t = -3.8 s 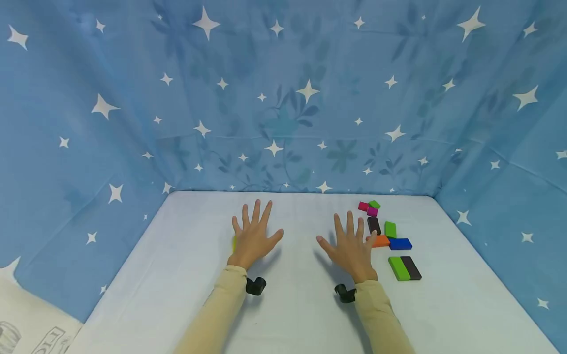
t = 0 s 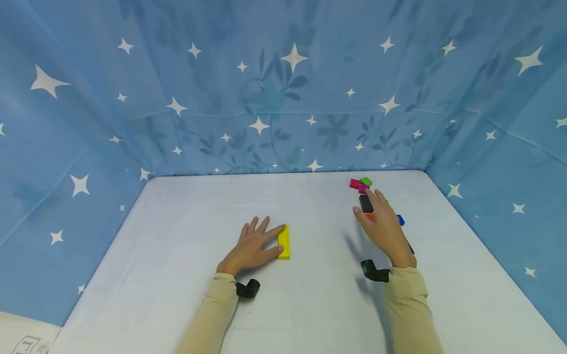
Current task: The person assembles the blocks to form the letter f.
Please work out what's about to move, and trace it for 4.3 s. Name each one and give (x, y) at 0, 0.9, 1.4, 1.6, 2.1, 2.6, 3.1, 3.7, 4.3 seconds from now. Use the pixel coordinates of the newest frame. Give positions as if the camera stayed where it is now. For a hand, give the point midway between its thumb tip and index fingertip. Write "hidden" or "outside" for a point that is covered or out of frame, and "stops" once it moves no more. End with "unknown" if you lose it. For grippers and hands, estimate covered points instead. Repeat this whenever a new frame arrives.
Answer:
dark brown block: (404, 246) (404, 246) (407, 247) (408, 248) (409, 249) (398, 240) (341, 247) (292, 272) (285, 274)
right hand: (366, 200) (407, 244) (409, 249) (410, 251) (414, 251) (400, 243) (344, 251) (294, 275) (286, 278)

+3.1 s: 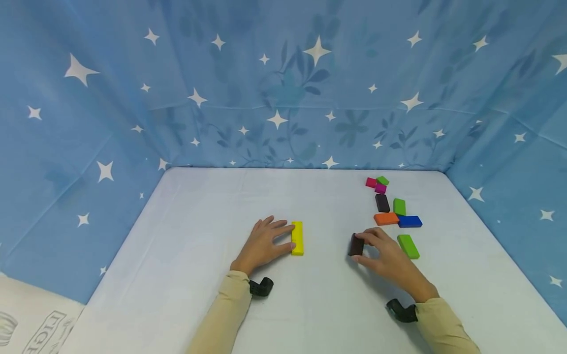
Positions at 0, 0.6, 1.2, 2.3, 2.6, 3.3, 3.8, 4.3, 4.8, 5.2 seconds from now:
dark brown block: (356, 246) (306, 267) (299, 269) stops
green rectangular block: (408, 246) (408, 246) (408, 246) (408, 246) (408, 246) (408, 246) (406, 245) (405, 239) (384, 220) (357, 209)
left hand: (298, 237) (298, 237) (298, 237) (304, 247) stops
right hand: (359, 249) (308, 270) (300, 273) (320, 249) (363, 225) (414, 244) (409, 246) (408, 239) (387, 220) (361, 209)

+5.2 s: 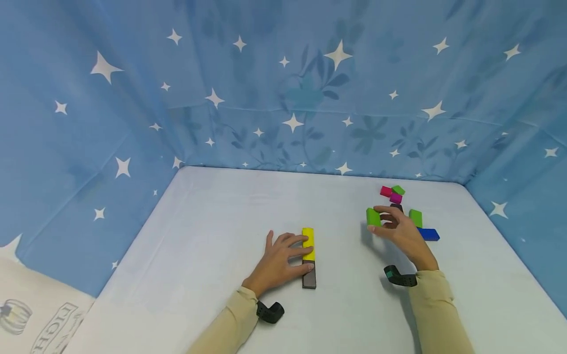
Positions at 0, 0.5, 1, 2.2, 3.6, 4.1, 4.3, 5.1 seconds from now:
green rectangular block: (373, 217) (340, 209) (315, 212) (307, 218) stops
right hand: (376, 218) (342, 209) (318, 213) (312, 215) (312, 219) (318, 214) (328, 210) (418, 213)

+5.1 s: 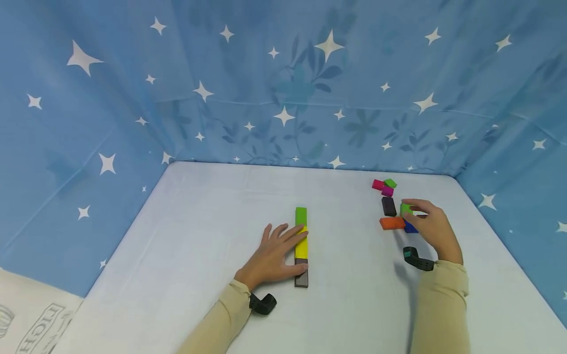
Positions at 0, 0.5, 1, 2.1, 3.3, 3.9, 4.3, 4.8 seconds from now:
blue block: (411, 228) (411, 228) (417, 228) (390, 204) (293, 199) (285, 207) stops
right hand: (409, 207) (429, 225) (429, 232) (401, 206) (302, 201) (292, 208) stops

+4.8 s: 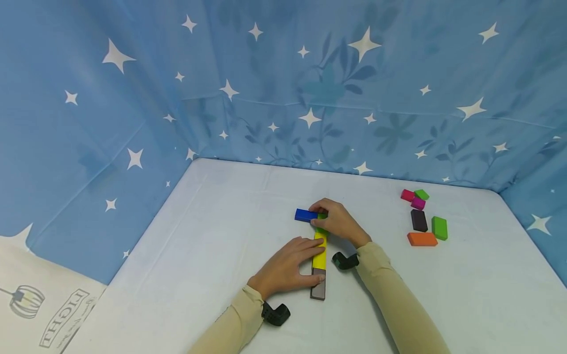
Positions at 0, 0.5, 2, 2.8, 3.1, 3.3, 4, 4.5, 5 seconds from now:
orange block: (423, 239) (423, 239) (423, 239) (422, 240) (406, 232) (393, 225) (352, 220) (340, 222) (340, 222)
right hand: (315, 217) (324, 219) (429, 234) (430, 243) (417, 235) (403, 229) (361, 223) (347, 225) (347, 225)

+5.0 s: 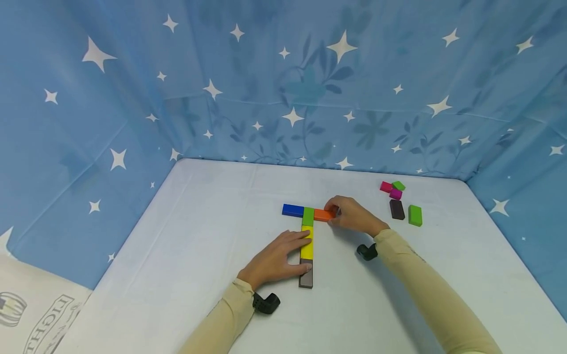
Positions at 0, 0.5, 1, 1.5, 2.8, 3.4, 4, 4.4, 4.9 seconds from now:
green rectangular block: (415, 215) (415, 215) (415, 215) hidden (416, 215) (413, 208) (368, 191) (341, 187) (322, 189)
right hand: (331, 218) (330, 214) (349, 209) (383, 208) (420, 218) (417, 209) (372, 192) (345, 188) (324, 190)

